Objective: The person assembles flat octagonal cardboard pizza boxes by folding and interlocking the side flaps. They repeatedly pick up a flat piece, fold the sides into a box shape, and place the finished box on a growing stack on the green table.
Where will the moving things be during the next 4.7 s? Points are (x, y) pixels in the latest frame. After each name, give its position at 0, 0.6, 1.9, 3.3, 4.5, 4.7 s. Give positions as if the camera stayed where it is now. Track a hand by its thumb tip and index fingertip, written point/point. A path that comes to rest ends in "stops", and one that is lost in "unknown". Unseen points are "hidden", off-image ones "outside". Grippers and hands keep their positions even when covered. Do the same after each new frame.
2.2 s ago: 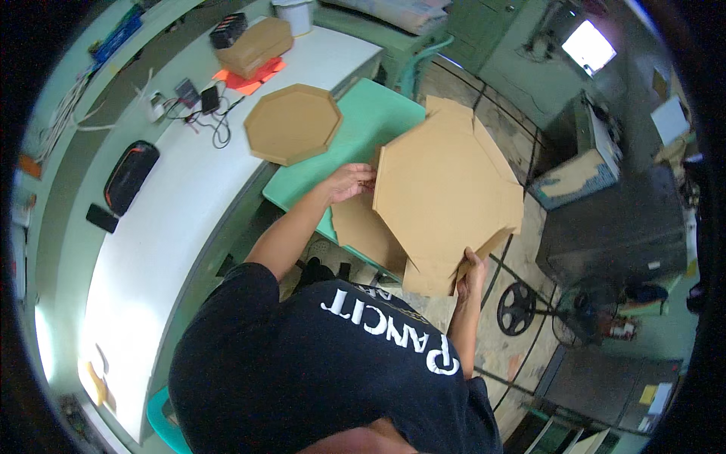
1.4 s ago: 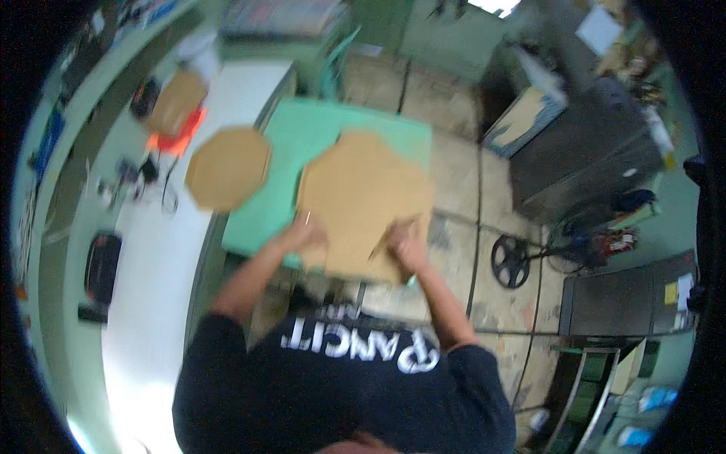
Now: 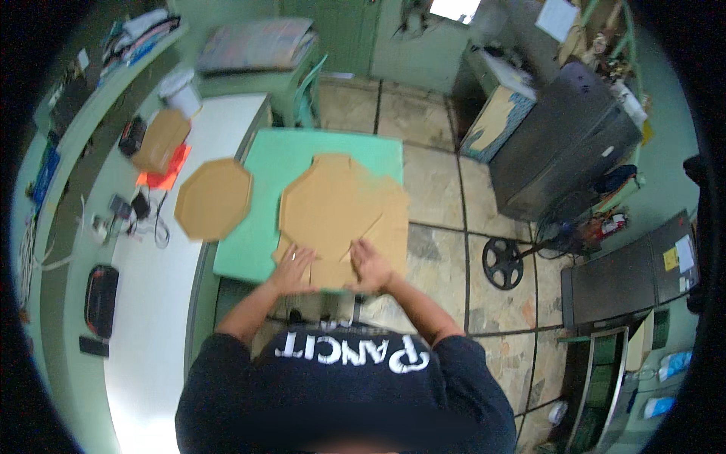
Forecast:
octagonal cardboard pizza box: (332, 216) (328, 211) (348, 160) (349, 215) (340, 217) (341, 217)
left hand: (316, 289)/(314, 254) (319, 246)/(312, 243) (305, 211)/(308, 211) (272, 213)/(269, 211) (327, 265)/(326, 255) (327, 285)/(327, 256)
right hand: (349, 285)/(355, 248) (346, 246)/(350, 236) (346, 235)/(353, 211) (382, 249)/(381, 252) (365, 276)/(366, 242) (368, 284)/(367, 242)

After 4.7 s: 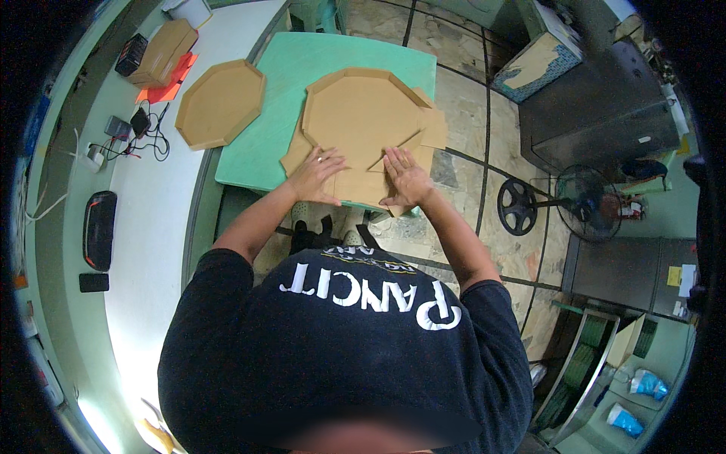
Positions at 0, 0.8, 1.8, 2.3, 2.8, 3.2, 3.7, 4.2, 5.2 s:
octagonal cardboard pizza box: (363, 125) (366, 119) (381, 50) (399, 79) (405, 83) (390, 95) (366, 120) (357, 125) (356, 118)
left hand: (340, 198)/(343, 166) (346, 172)/(352, 154) (335, 99)/(333, 95) (330, 102)/(330, 98) (322, 90)/(322, 92) (298, 82)/(314, 93) (272, 83)/(255, 81) (331, 169)/(329, 164) (334, 156)/(331, 149)
right hand: (384, 202)/(389, 155) (382, 152)/(387, 150) (392, 126)/(413, 97) (447, 147)/(475, 119) (455, 154)/(481, 133) (442, 145)/(456, 134) (403, 160)/(407, 154) (389, 164)/(388, 157) (373, 158)/(380, 154)

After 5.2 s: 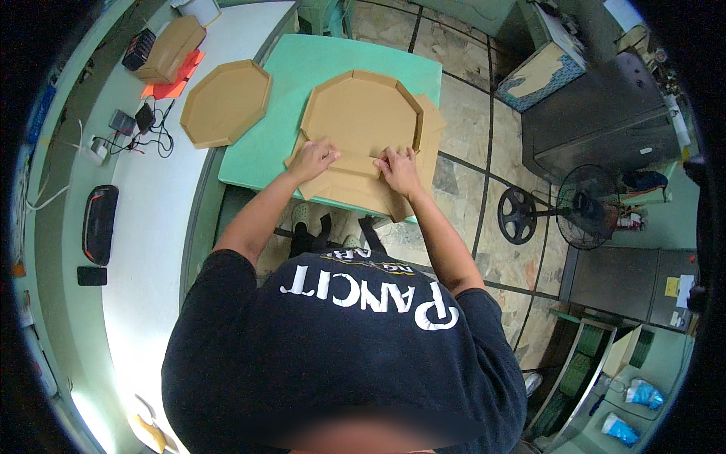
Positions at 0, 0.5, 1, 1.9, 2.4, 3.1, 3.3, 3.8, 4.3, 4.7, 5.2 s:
octagonal cardboard pizza box: (361, 123) (359, 121) (395, 64) (399, 96) (341, 93) (299, 43) (304, 48) stops
octagonal cardboard pizza box: (363, 160) (363, 160) (363, 160) (363, 160) (363, 160) (363, 160) (363, 160) (381, 154) (393, 131) (430, 93) (418, 81)
folded octagonal cardboard tray: (226, 103) (226, 103) (226, 103) (226, 103) (226, 103) (222, 125) (214, 120) stops
left hand: (337, 160)/(334, 152) (337, 173)/(341, 162) (352, 124)/(349, 122) (337, 118)/(335, 110) (271, 110)/(275, 111) (195, 166)/(180, 159) (213, 142)/(197, 129) (319, 144)/(315, 146) (309, 113)/(313, 111) (358, 78)/(345, 63) (338, 50)/(315, 17)
right hand: (377, 163)/(383, 159) (370, 176)/(371, 168) (381, 141)/(380, 133) (465, 143)/(467, 130) (407, 113)/(402, 111) (327, 67)/(326, 75) (371, 97)/(382, 91) (432, 179)/(445, 172) (460, 157)/(464, 149) (494, 115)/(526, 119) (496, 121)/(491, 114)

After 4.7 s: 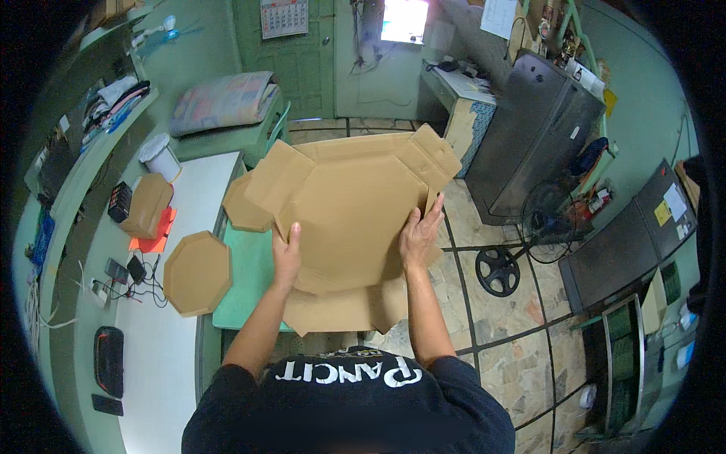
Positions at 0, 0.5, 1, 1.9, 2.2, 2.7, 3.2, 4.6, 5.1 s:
octagonal cardboard pizza box: (352, 216) (334, 213) (345, 217) (333, 264) (332, 264) (329, 262) (331, 260) (357, 229) (354, 248)
left hand: (295, 223)/(284, 213) (272, 208)/(250, 183) (305, 223)/(297, 214) (318, 308)/(316, 304) (322, 306)/(320, 301) (321, 306)/(318, 299) (328, 307)/(328, 298) (306, 262)/(302, 257) (292, 267)/(297, 266)
right hand: (409, 208)/(437, 196) (403, 216)/(400, 211) (399, 208)/(428, 186) (365, 293)/(361, 288) (359, 317)/(359, 290) (358, 298)/(365, 291) (354, 304)/(353, 297) (416, 253)/(413, 250) (404, 269)/(406, 266)

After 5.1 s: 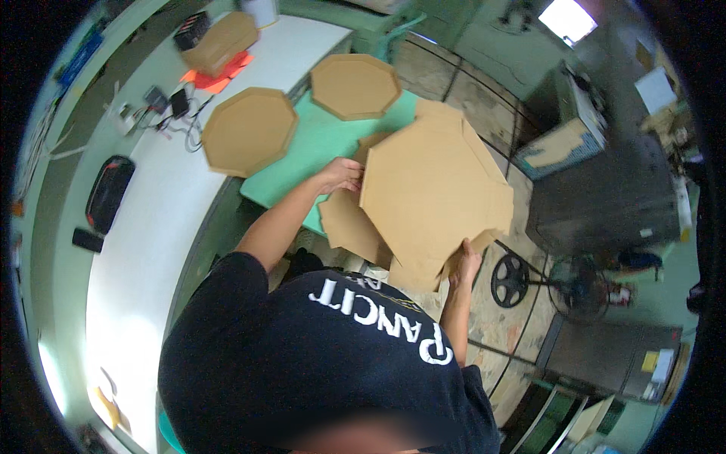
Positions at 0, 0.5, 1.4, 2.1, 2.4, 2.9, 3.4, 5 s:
octagonal cardboard pizza box: (433, 193) (399, 196) (393, 191) (395, 183) (399, 177) (470, 119) (467, 152) (395, 185)
left hand: (360, 174)/(366, 175) (304, 147)/(304, 142) (358, 230)/(362, 221) (364, 229)/(370, 216) (362, 230)/(365, 220) (403, 174)/(398, 173) (381, 159)/(383, 149) (358, 229)/(360, 222)
right hand: (463, 241)/(464, 238) (430, 243)/(427, 246) (388, 264)/(404, 230) (398, 223)/(403, 225) (386, 239)/(392, 231) (421, 192)/(423, 188) (516, 222)/(522, 214) (411, 236)/(412, 230)

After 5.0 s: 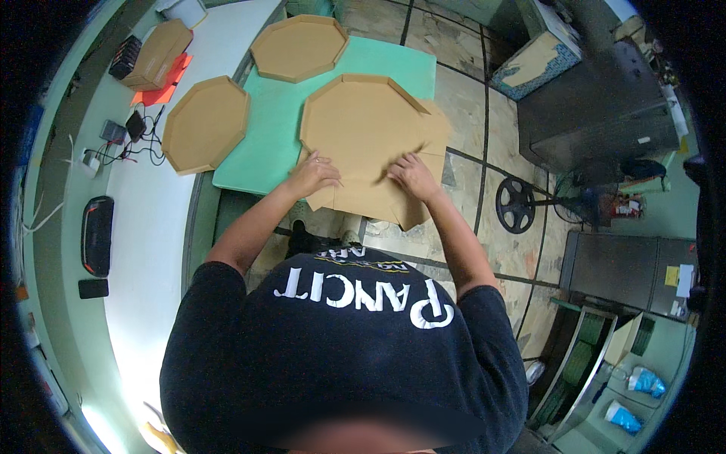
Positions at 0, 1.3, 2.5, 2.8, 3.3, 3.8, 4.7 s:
octagonal cardboard pizza box: (363, 131) (362, 125) (407, 101) (410, 116) (379, 126) (366, 134) (365, 132)
left hand: (336, 185)/(337, 177) (346, 180)/(349, 163) (336, 123)/(335, 116) (336, 116)/(337, 112) (258, 116)/(255, 112) (339, 178)/(341, 171) (334, 209)/(341, 173)
right hand: (393, 178)/(393, 171) (378, 165)/(385, 159) (460, 149)/(474, 126) (461, 155)/(467, 144) (420, 159)/(423, 153) (397, 178)/(391, 168) (381, 216)/(392, 169)

